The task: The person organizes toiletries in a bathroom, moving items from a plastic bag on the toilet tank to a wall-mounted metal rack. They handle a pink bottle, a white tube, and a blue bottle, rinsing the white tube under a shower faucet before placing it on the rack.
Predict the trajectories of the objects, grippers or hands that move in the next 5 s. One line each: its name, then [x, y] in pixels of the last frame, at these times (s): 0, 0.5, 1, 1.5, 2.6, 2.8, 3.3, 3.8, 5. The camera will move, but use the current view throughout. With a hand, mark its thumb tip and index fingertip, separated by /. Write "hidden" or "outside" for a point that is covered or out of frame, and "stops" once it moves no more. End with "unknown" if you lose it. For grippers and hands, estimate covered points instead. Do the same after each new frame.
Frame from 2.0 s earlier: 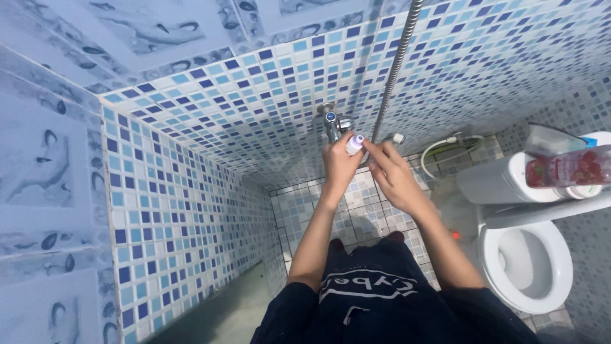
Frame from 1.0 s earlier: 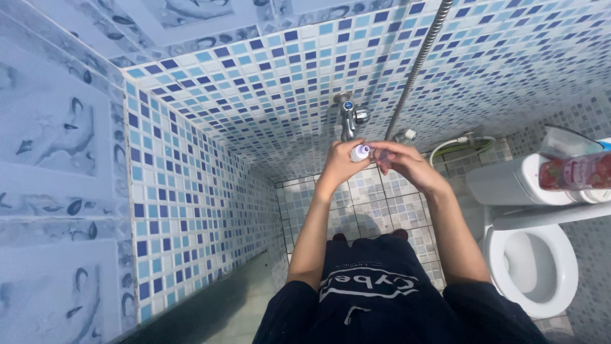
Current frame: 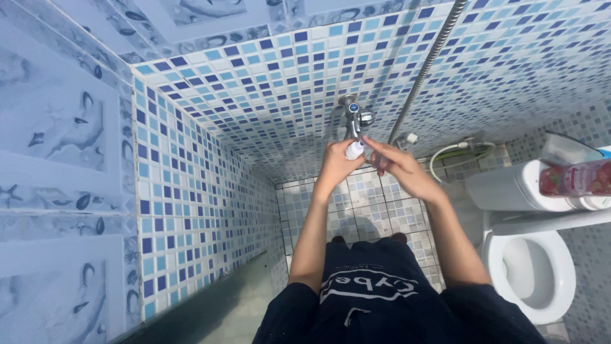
white tube with purple tip: [354, 150] [355, 151] [351, 145] [354, 151] [357, 149] [357, 150] [350, 138] [356, 136] [350, 144]
small clear tube cap: [378, 161] [373, 154] [373, 163] [372, 173] [383, 176] [381, 177] [383, 177] [352, 187] [380, 170]
left hand: [363, 155]/[361, 143] [363, 155]/[360, 144] [363, 142]/[360, 139] [366, 152]/[362, 147] [369, 158]/[365, 155] [367, 159]/[366, 155] [361, 134]/[353, 135] [355, 134]/[351, 133] [362, 135]/[353, 139]
right hand: [383, 166]/[366, 138] [387, 163]/[371, 141] [370, 172]/[360, 139] [374, 175]/[359, 138] [389, 175]/[366, 139] [387, 177]/[363, 142] [387, 179]/[368, 137] [356, 190]/[352, 143] [380, 180]/[368, 137]

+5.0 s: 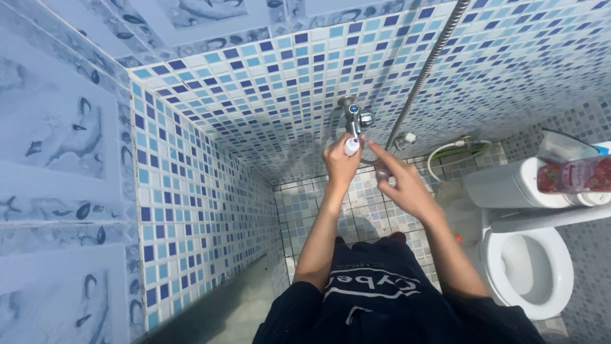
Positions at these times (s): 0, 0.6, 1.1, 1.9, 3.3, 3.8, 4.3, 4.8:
white tube with purple tip: [351, 146] [361, 151] [370, 158] [350, 163] [337, 181] [355, 177] stops
small clear tube cap: [383, 172] [375, 142] [367, 144] hidden hidden hidden hidden hidden
left hand: [363, 137]/[354, 141] [368, 150]/[364, 139] [381, 166]/[378, 154] [354, 164]/[351, 152] [329, 166]/[334, 167] [346, 163]/[354, 160] [356, 167]/[356, 159] [356, 160]/[363, 166]
right hand: [382, 182]/[371, 139] [375, 153]/[377, 121] [367, 146]/[360, 126] [353, 136]/[356, 119] [350, 153]/[349, 154] [352, 153]/[354, 153] [348, 151]/[347, 153] [359, 145]/[350, 151]

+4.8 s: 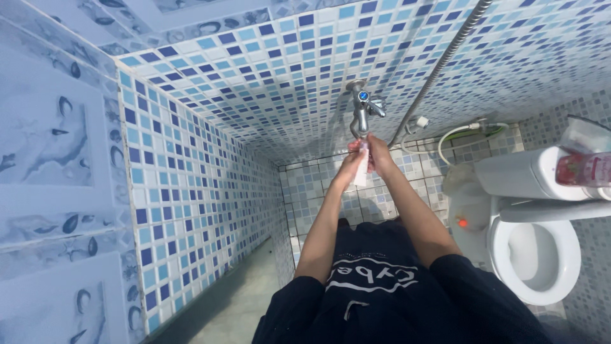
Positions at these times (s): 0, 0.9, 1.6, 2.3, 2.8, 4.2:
white tube with purple tip: [362, 168] [353, 168] [364, 163] [363, 161] [366, 160] outside
chrome faucet lever: [372, 103] [372, 103] [374, 104] [369, 102] [367, 102] [355, 106]
left hand: [364, 151]/[371, 157] [337, 152]/[346, 150] [360, 145]/[370, 146] [358, 138]/[364, 144] [362, 141]/[369, 145] outside
right hand: [368, 137]/[358, 142] [356, 146]/[354, 145] [386, 124]/[385, 102] [361, 104]/[357, 88] [363, 104]/[358, 89] outside

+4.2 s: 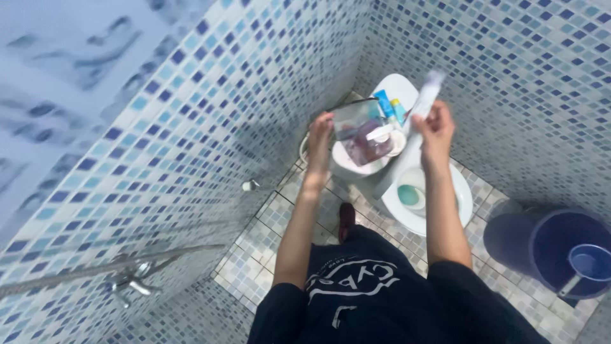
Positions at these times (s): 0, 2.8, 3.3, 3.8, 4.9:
white tube with purple tip: [426, 97] [403, 93] stops
left hand: [326, 125]/[332, 118] outside [373, 12]/outside [351, 118]/[346, 111] [333, 115]/[327, 103]

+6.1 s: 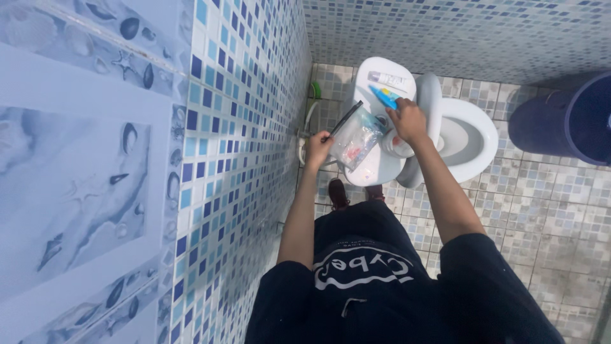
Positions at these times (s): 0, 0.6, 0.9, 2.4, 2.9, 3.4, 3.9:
clear plastic zip bag: [357, 138] [367, 142] [375, 144] [358, 138] [372, 96] [378, 71] [389, 69]
bright blue tube: [384, 98] [395, 132] [391, 150] [356, 141] [372, 97] [368, 71] [384, 62]
small light blue bottle with yellow cap: [391, 96] [391, 96] [391, 96] [391, 96] [388, 100] [400, 79] [424, 75]
left hand: [333, 139]/[331, 138] [356, 145]/[355, 144] [362, 154]/[360, 146] [349, 141]/[349, 132] [360, 102]/[360, 90] [391, 84]/[389, 75] [409, 83]/[408, 72]
right hand: [389, 109]/[397, 104] [405, 142]/[398, 153] [398, 154]/[399, 169] [398, 125]/[399, 118] [392, 106]/[395, 96] [398, 80]/[406, 77] [426, 69]/[423, 73]

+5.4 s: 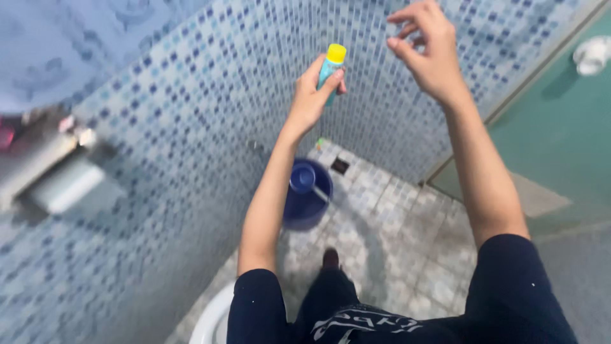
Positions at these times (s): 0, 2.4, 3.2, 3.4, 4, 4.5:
small light blue bottle with yellow cap: [330, 75] [256, 72] outside outside outside outside
large blue bottle with yellow pump: hidden [289, 9] outside outside outside outside
left hand: [341, 73]/[343, 73] [259, 60]/[250, 59] outside outside outside outside
right hand: [391, 42]/[394, 22] [282, 5]/outside outside outside outside outside

